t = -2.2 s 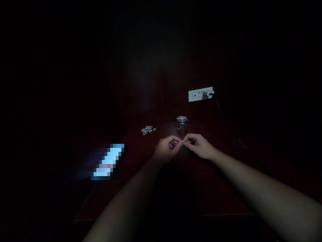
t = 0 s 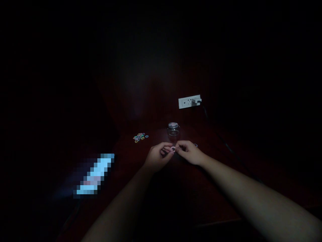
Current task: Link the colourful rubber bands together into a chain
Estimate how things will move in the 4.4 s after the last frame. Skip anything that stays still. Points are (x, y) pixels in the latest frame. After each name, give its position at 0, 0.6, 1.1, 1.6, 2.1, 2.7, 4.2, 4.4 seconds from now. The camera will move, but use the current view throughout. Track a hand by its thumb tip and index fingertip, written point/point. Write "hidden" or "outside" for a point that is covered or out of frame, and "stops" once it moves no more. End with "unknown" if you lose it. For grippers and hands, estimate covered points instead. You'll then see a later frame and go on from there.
left hand: (173, 153)/(173, 147) (172, 152)/(172, 151) (172, 151)/(171, 152) (172, 152)/(172, 151) (173, 153)/(173, 152) (173, 152)/(172, 152) (164, 145)/(165, 145) (161, 144)/(162, 143)
right hand: (175, 150)/(177, 153) (174, 151)/(177, 154) (173, 152)/(175, 153) (174, 152)/(175, 153) (174, 152)/(175, 152) (174, 153)/(176, 153) (181, 149)/(178, 150) (182, 150)/(176, 148)

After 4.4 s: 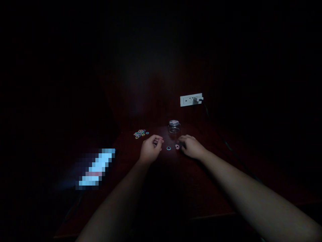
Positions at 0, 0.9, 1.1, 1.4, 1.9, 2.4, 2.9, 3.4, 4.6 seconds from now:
yellow rubber band: (137, 137) hidden hidden hidden hidden (137, 140) (137, 139) (162, 149) (169, 153)
left hand: (161, 140)/(163, 140) (134, 143)/(134, 139) (137, 143)/(136, 140) (142, 141)/(140, 139) (142, 141)/(140, 140) (137, 143)/(137, 141) (136, 141)/(138, 140) (161, 147)/(161, 147) (170, 155)/(169, 154)
right hand: (182, 147)/(176, 145) (180, 149)/(174, 140) (180, 145)/(175, 141) (177, 154)/(186, 156) (179, 158)/(188, 159) (179, 158)/(188, 159) (177, 161)/(185, 161) (169, 163)/(174, 163) (170, 154)/(172, 153)

